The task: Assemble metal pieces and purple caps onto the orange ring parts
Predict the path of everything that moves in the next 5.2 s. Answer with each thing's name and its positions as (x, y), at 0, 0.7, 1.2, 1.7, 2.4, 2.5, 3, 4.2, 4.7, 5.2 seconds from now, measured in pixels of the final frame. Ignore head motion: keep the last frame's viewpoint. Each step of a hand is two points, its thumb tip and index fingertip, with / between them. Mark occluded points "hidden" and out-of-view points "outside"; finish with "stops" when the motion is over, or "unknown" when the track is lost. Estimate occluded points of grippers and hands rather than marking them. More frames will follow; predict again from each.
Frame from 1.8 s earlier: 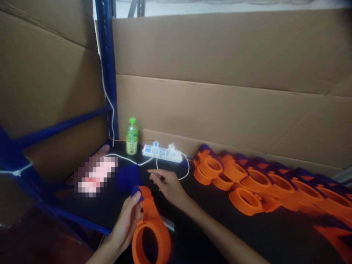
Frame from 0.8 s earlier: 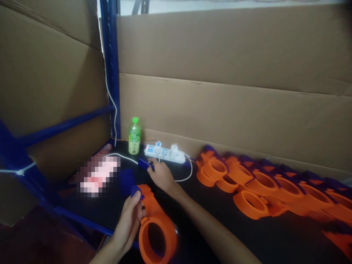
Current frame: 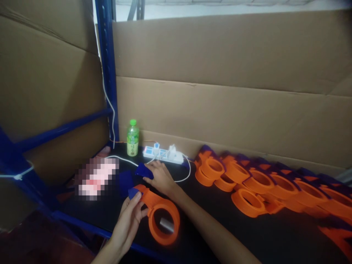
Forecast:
orange ring part with purple tip: (158, 214) (160, 208) (160, 215) (161, 216) (160, 217) (160, 218) (158, 221) (225, 220) (299, 244) outside
purple cap: (145, 172) (149, 188) (151, 193) (155, 194) (155, 197) (154, 196) (161, 210) (210, 194) (285, 217) (343, 235)
left hand: (140, 191)/(144, 187) (141, 192)/(142, 187) (141, 194)/(141, 186) (142, 196)/(140, 187) (140, 197)/(140, 187) (141, 197)/(139, 186) (141, 213)/(134, 191) (136, 192)/(145, 188) (147, 197)/(153, 196) (148, 199)/(154, 198)
right hand: (143, 177)/(143, 164) (157, 190)/(148, 183) (159, 194)/(151, 184) (159, 197)/(151, 186) (157, 201)/(154, 191) (157, 202)/(154, 191) (153, 194)/(153, 195) (207, 227)/(208, 194) unknown

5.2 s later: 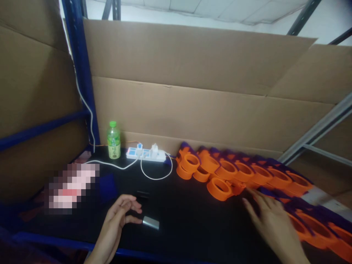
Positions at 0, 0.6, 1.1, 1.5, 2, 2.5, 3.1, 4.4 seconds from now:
orange ring part: (223, 189) (208, 202) (124, 230) (124, 232) (129, 232) (130, 235) (131, 237) (135, 231)
silver metal piece: (151, 223) (151, 223) (151, 223) (149, 222) (156, 204) (154, 201) (152, 200) (133, 191)
left hand: (130, 199)/(137, 197) (133, 200)/(141, 200) (127, 195)/(141, 191) (122, 193)/(140, 195) (132, 196)/(142, 197) (137, 200)/(145, 199) (139, 201)/(146, 199) (134, 195)/(139, 193)
right hand: (247, 203)/(243, 197) (213, 215)/(209, 207) unknown

